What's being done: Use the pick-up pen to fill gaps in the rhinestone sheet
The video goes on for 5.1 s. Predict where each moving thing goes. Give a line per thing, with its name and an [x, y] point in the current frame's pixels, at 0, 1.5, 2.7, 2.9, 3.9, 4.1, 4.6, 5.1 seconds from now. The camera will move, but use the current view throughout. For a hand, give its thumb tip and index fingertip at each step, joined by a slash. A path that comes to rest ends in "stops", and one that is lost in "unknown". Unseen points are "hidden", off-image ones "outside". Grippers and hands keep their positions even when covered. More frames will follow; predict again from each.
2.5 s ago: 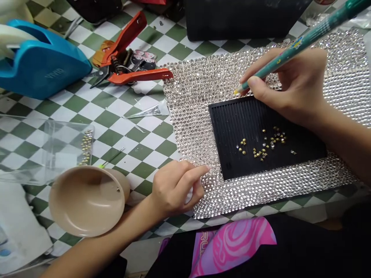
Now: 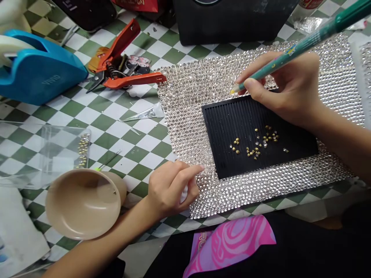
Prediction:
green pick-up pen with yellow tip: [301, 46] [326, 125] [315, 68] [301, 48] [326, 140] [321, 140] [305, 53] [309, 61]
right hand: [245, 83]/[242, 89] [276, 132]/[274, 136] [265, 86]/[259, 91] [248, 80]/[245, 86] [273, 142]/[269, 143] [273, 142]/[270, 143] [254, 79]/[248, 86] [258, 88]/[254, 91]

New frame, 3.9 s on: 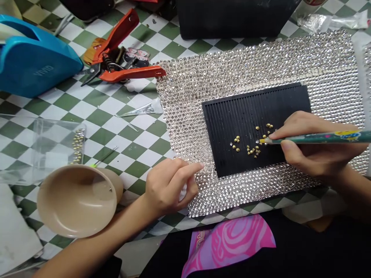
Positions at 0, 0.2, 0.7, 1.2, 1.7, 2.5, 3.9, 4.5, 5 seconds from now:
green pick-up pen with yellow tip: [328, 138] [323, 139] [309, 48] [314, 57] [305, 143] [299, 141] [324, 147] [327, 160] [331, 153]
right hand: [273, 141]/[270, 142] [274, 140]/[271, 141] [256, 75]/[250, 82] [260, 85]/[255, 88] [250, 146]/[244, 146] [247, 146]/[241, 150] [273, 147]/[267, 151] [276, 154]/[269, 156] [280, 152]/[275, 154]

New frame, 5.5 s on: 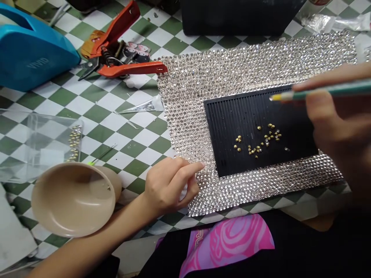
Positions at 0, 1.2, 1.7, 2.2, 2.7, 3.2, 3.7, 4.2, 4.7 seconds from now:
green pick-up pen with yellow tip: [342, 90] hidden [353, 156] outside [327, 65] [350, 104] [347, 126] [352, 119] [332, 59]

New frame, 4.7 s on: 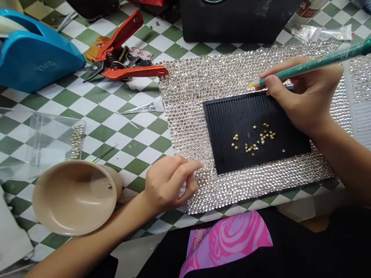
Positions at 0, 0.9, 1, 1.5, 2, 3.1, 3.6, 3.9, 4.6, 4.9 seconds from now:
green pick-up pen with yellow tip: [316, 64] [338, 122] [336, 122] [331, 122] [337, 104] [330, 98] [333, 97] [327, 57] [313, 48] [312, 49]
right hand: [265, 77]/[261, 80] [297, 122]/[294, 125] [294, 124]/[290, 128] [290, 125]/[286, 127] [297, 105]/[291, 106] [291, 105]/[285, 109] [296, 100]/[290, 104] [279, 73]/[274, 81] [265, 74]/[265, 80] [264, 74]/[263, 80]

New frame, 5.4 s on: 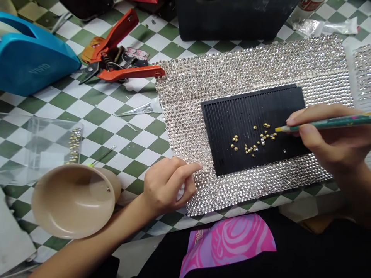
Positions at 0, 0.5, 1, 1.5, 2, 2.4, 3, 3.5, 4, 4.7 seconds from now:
green pick-up pen with yellow tip: [336, 122] [338, 118] [319, 55] [333, 86] [328, 135] [338, 54] [323, 48] [332, 143] [337, 98] [320, 51]
right hand: [293, 122]/[290, 127] [299, 116]/[293, 123] [271, 73]/[269, 77] [287, 95]/[282, 100] [279, 135]/[276, 139] [290, 66]/[284, 74] [272, 71]/[273, 78] [278, 140]/[280, 146] [294, 100]/[288, 109] [275, 66]/[274, 74]

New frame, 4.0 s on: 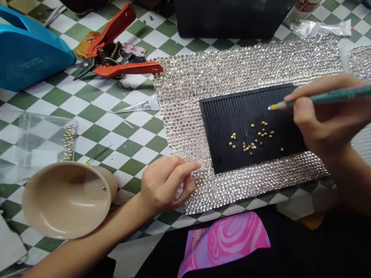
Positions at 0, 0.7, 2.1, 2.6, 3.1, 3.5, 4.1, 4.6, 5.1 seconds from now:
green pick-up pen with yellow tip: [333, 96] [317, 50] [325, 47] [329, 44] [332, 42] [331, 43] [326, 98] [314, 114] [333, 96]
right hand: [292, 97]/[286, 107] [274, 64]/[272, 73] [277, 66]/[273, 74] [278, 69]/[275, 76] [276, 70]/[275, 76] [276, 69]/[272, 75] [269, 131]/[270, 140] [265, 142]/[265, 149] [271, 121]/[270, 129]

